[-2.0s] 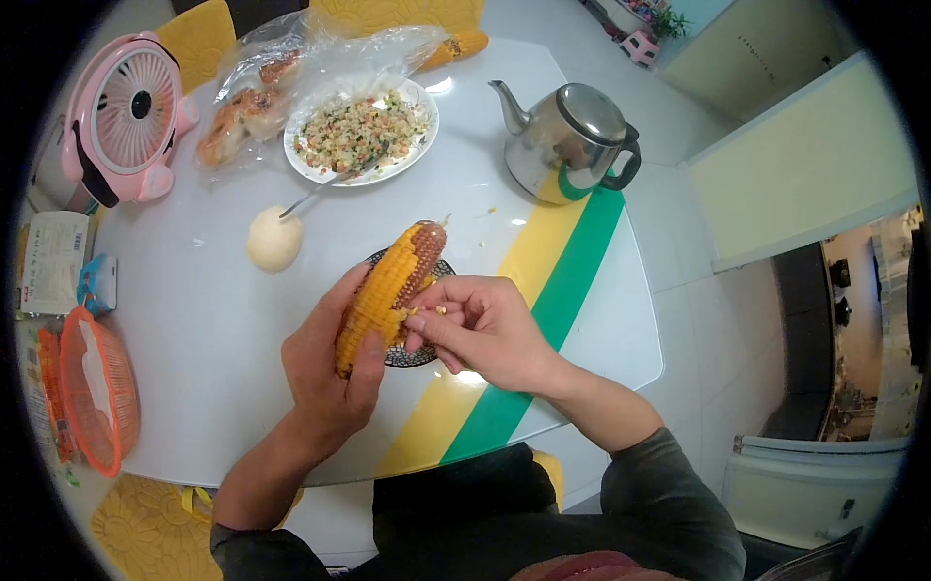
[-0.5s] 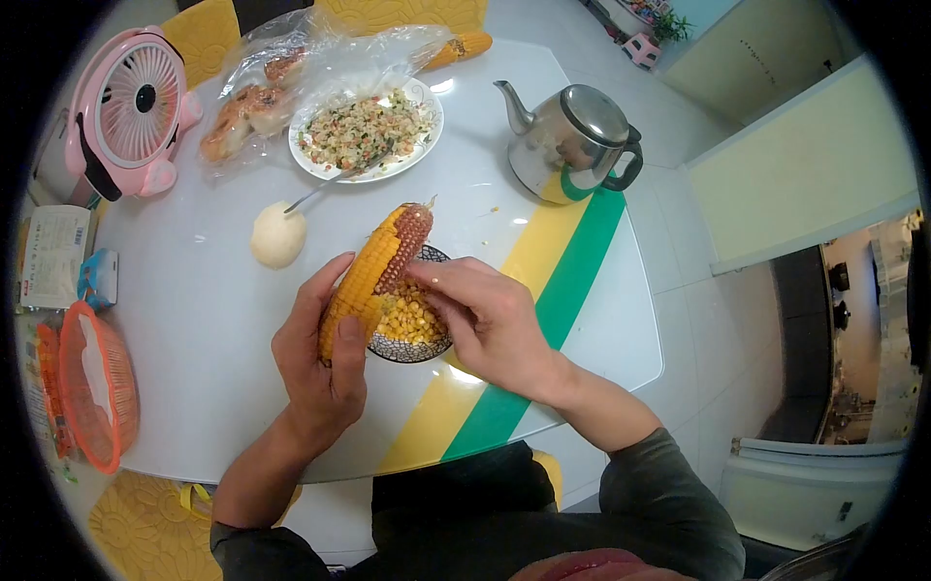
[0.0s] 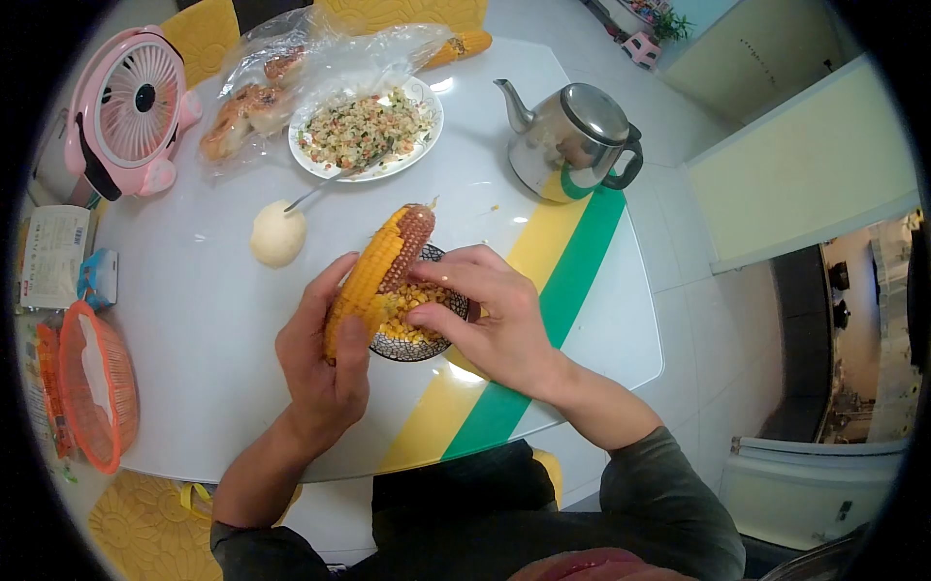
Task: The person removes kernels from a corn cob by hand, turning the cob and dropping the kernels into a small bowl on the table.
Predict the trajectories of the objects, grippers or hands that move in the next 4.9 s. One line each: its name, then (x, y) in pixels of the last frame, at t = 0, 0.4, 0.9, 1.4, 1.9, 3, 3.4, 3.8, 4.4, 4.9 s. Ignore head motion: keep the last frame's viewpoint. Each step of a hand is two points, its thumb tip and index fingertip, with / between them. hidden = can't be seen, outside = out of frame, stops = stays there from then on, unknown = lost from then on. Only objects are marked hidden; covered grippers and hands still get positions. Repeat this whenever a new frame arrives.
partly shelled corn cob: (377, 279) (392, 286) (376, 278) (376, 278) (384, 281) (400, 283) (402, 277) stops
left hand: (353, 312)/(347, 256) (370, 322)/(363, 263) (351, 314)/(348, 257) (346, 313)/(346, 257) (349, 313)/(358, 260) (393, 325)/(368, 259) (387, 326)/(367, 257) (386, 324)/(370, 257) stops
right hand: (413, 317)/(417, 270) (415, 313)/(421, 289) (452, 288)/(423, 265) (432, 297)/(421, 264) (431, 294)/(431, 273) (416, 309)/(410, 320) (411, 324)/(402, 325) (415, 323)/(403, 322) (427, 325)/(397, 321) (412, 318)/(398, 318)

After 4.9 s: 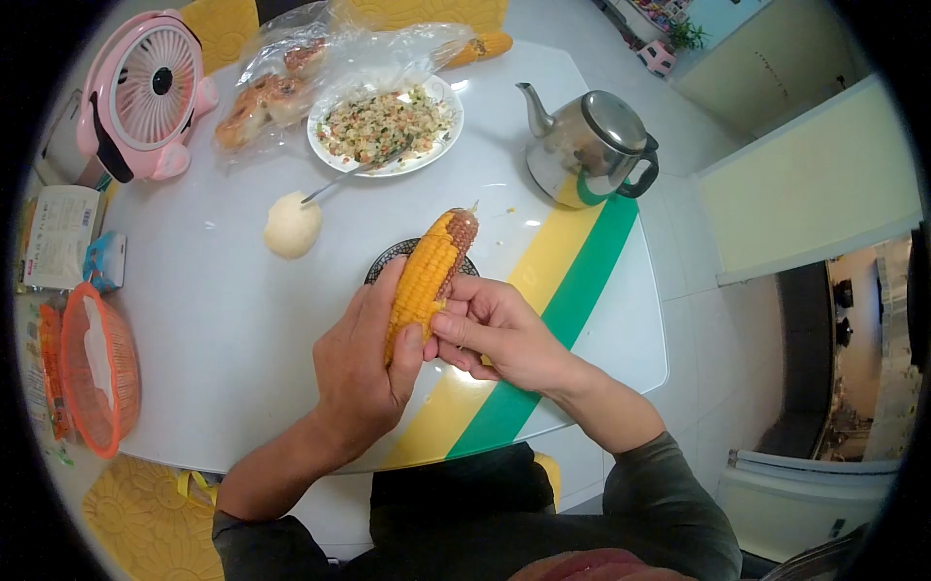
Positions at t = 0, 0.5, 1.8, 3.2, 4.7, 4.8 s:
partly shelled corn cob: (428, 276) (427, 276) (424, 277) (423, 277) (411, 273) (408, 272)
left hand: (410, 324)/(396, 257) (411, 322)/(395, 259) (410, 318)/(395, 259) (410, 317)/(395, 256) (392, 308)/(381, 254) (387, 305)/(379, 252)
right hand: (431, 317)/(416, 317) (433, 316)/(413, 316) (433, 309)/(416, 322) (437, 306)/(424, 323) (435, 311)/(436, 293) (436, 311)/(440, 283)

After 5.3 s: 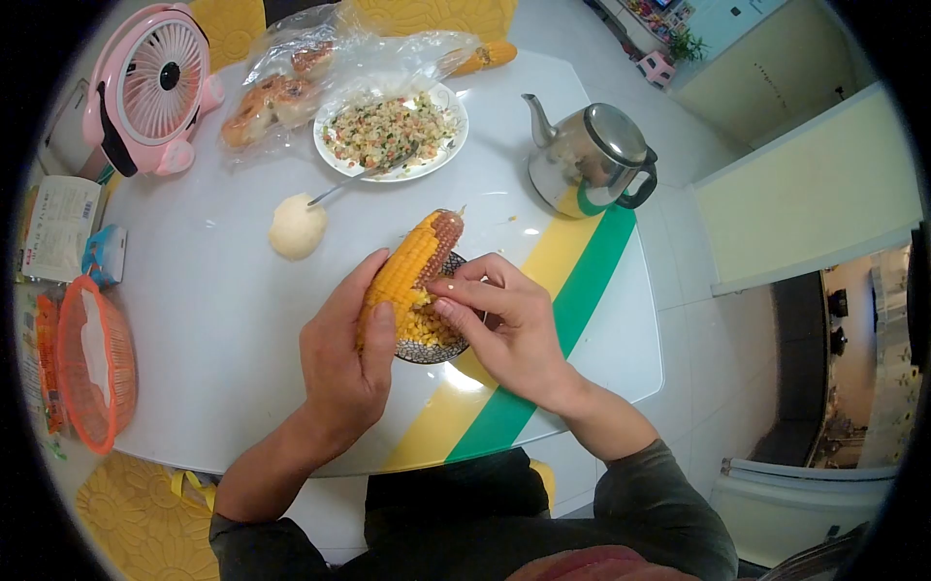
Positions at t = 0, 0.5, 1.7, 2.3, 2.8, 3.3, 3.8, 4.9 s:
partly shelled corn cob: (407, 272) (401, 270) (422, 281) (420, 279) (404, 274) (406, 273) (404, 273) (429, 288)
left hand: (380, 303)/(378, 255) (361, 299)/(376, 254) (408, 321)/(397, 259) (398, 318)/(390, 259) (366, 309)/(376, 256) (371, 310)/(375, 254) (377, 312)/(374, 256) (427, 342)/(400, 257)
right hand: (446, 308)/(432, 283) (439, 312)/(433, 276) (438, 308)/(443, 297) (450, 298)/(447, 295) (444, 304)/(454, 293) (451, 302)/(449, 286) (446, 307)/(445, 275) (443, 316)/(443, 300)

